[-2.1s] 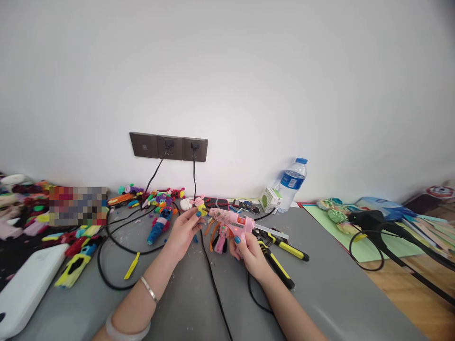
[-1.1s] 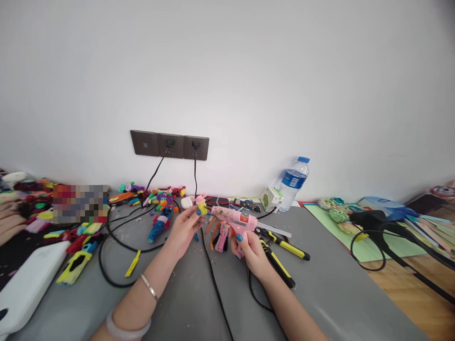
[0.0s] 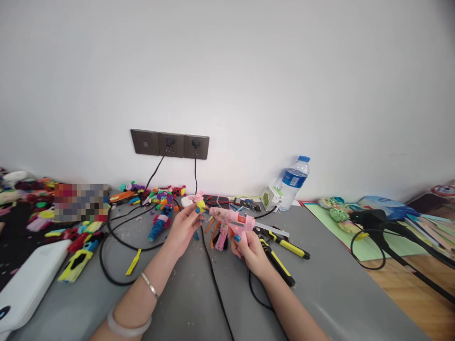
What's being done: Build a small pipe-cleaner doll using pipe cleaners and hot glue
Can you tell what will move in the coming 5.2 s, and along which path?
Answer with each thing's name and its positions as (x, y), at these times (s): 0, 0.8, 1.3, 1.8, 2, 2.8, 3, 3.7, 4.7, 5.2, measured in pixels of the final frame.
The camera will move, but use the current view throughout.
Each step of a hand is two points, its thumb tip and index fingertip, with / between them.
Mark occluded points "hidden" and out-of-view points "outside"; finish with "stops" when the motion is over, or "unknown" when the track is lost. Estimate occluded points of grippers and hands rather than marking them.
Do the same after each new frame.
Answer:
pink hot glue gun: (237, 221) (309, 204) (360, 281) (349, 279) (345, 278) stops
pink and yellow pipe-cleaner doll: (200, 203) (192, 198) (196, 201) (192, 199) (192, 199) (189, 197) (185, 194) (181, 192) (187, 195) (177, 191)
left hand: (201, 210)/(200, 204) (195, 205)/(193, 200) (198, 208)/(196, 203) (194, 207)/(190, 200) (193, 207)/(189, 200) (191, 205)/(187, 198) (186, 202)/(183, 195) (183, 198)/(181, 192) (188, 200)/(186, 196) (180, 197)/(177, 193)
right hand: (235, 233)/(231, 248) (311, 215)/(283, 224) (355, 272)/(346, 289) unknown

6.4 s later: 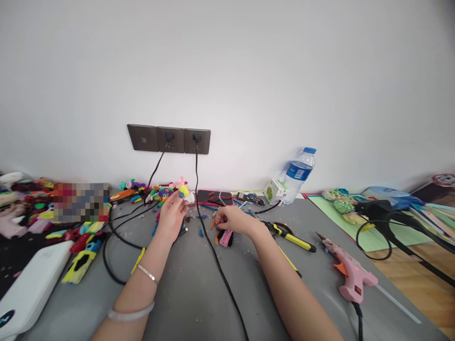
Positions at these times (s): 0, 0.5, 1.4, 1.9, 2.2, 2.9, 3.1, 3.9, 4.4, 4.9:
pink and yellow pipe-cleaner doll: (183, 189) (192, 193) (203, 198) (203, 199) (203, 198) (184, 188) (176, 187) (179, 188) stops
left hand: (184, 195)/(181, 191) (193, 198)/(191, 193) (204, 203)/(204, 198) (203, 203)/(203, 198) (204, 204)/(203, 199) (185, 196)/(182, 192) (178, 193)/(174, 190) (181, 195)/(177, 190) (180, 194)/(177, 190) (183, 195)/(181, 191)
right hand: (222, 226)/(218, 228) (215, 209)/(215, 208) (210, 197)/(210, 198) (209, 198)/(210, 198) (211, 197)/(213, 198) (233, 181)/(231, 187) (229, 188)/(228, 192) (205, 217)/(193, 222) (205, 213)/(193, 209) (196, 220)/(193, 219)

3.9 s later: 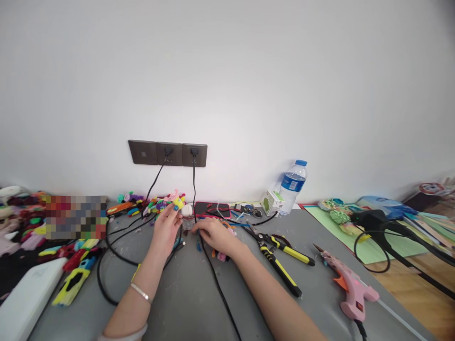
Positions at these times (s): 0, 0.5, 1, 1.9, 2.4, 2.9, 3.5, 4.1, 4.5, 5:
pink and yellow pipe-cleaner doll: (178, 201) (177, 200) (180, 202) (187, 203) (196, 209) (196, 210) (172, 200) (177, 201) stops
left hand: (179, 208)/(176, 203) (179, 207)/(176, 203) (182, 208)/(180, 204) (188, 210)/(187, 205) (198, 214)/(195, 209) (199, 215)/(196, 209) (176, 206)/(173, 202) (180, 208)/(178, 202) stops
right hand: (203, 230)/(191, 235) (203, 226)/(191, 222) (194, 234)/(191, 232) (202, 219)/(200, 222) (206, 213)/(203, 216) (205, 213)/(203, 216) (199, 228)/(187, 221) (202, 226)/(189, 217) (202, 231)/(190, 228) (205, 221)/(194, 210)

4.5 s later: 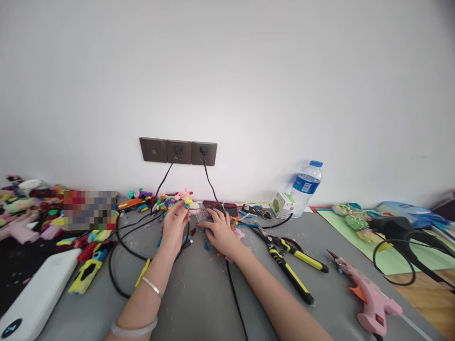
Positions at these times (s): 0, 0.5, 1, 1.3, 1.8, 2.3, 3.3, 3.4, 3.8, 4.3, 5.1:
pink and yellow pipe-cleaner doll: (187, 200) (187, 200) (188, 199) (190, 200) (192, 201) (192, 203) (196, 204) (198, 205) (205, 209) stops
left hand: (189, 206)/(187, 200) (189, 205)/(187, 200) (191, 206)/(188, 200) (193, 207)/(190, 202) (194, 207)/(191, 203) (194, 208)/(191, 203) (198, 209)/(195, 204) (199, 210)/(197, 205) (207, 213)/(206, 208) stops
right hand: (210, 229)/(197, 226) (213, 220)/(202, 208) (208, 226)/(196, 223) (208, 226)/(196, 225) (208, 227)/(197, 228) (203, 229)/(200, 233) (215, 215)/(213, 208) (216, 212)/(216, 207) (215, 212)/(213, 214) (218, 211)/(215, 210) (223, 209)/(219, 205)

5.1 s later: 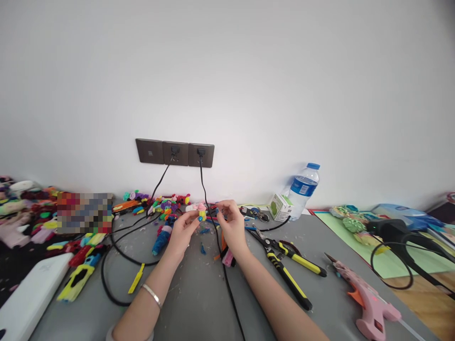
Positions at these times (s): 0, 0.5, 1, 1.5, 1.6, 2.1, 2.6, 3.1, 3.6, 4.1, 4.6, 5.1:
right hand: (220, 212)/(216, 207) (217, 211)/(216, 206) (212, 216)/(209, 210) (211, 216)/(208, 212) (211, 216)/(209, 211) (212, 215)/(209, 217) (212, 214)/(209, 217) (213, 215)/(210, 217) (212, 216)/(209, 218) (212, 216)/(209, 217) (217, 211)/(215, 213) (205, 219)/(205, 214)

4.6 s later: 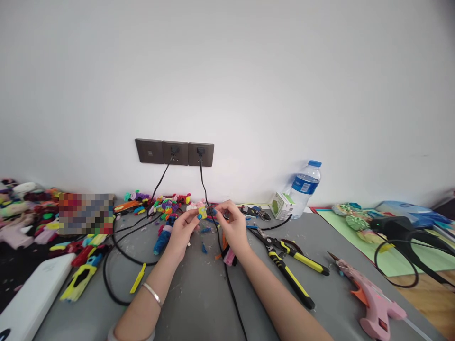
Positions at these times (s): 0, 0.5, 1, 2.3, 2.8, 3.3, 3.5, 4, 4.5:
right hand: (217, 211)/(216, 213) (206, 219)/(205, 214) stops

